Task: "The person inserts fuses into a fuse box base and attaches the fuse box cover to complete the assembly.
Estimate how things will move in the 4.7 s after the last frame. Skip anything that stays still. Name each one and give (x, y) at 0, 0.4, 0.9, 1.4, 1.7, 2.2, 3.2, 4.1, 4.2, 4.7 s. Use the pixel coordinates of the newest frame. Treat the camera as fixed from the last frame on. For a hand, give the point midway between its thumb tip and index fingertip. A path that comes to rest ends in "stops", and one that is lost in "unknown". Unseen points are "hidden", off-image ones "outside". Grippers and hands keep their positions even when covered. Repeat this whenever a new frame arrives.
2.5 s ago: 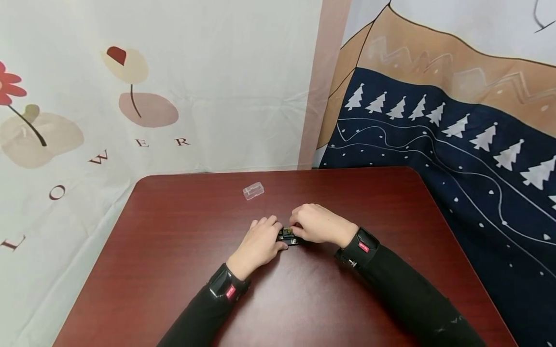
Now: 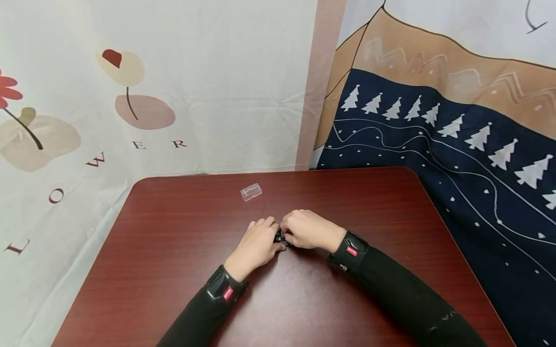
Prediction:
left hand: (283, 244) (284, 244) (284, 242) (284, 242) (284, 242) (283, 243) (250, 192) (248, 196) (248, 196) (253, 196)
right hand: (288, 239) (290, 239) (296, 222) (302, 233) (305, 239) stops

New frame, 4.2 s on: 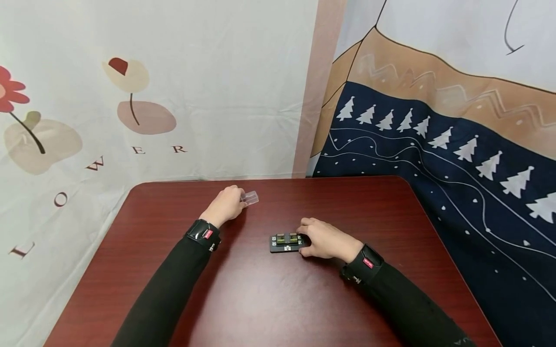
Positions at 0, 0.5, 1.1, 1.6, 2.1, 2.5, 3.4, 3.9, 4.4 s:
clear plastic fuse box cover: (249, 199) (255, 201) (281, 218) (289, 233) (291, 239) (293, 240) (291, 237) (291, 237) hidden
left hand: (245, 201) (251, 202) (276, 220) (285, 235) stops

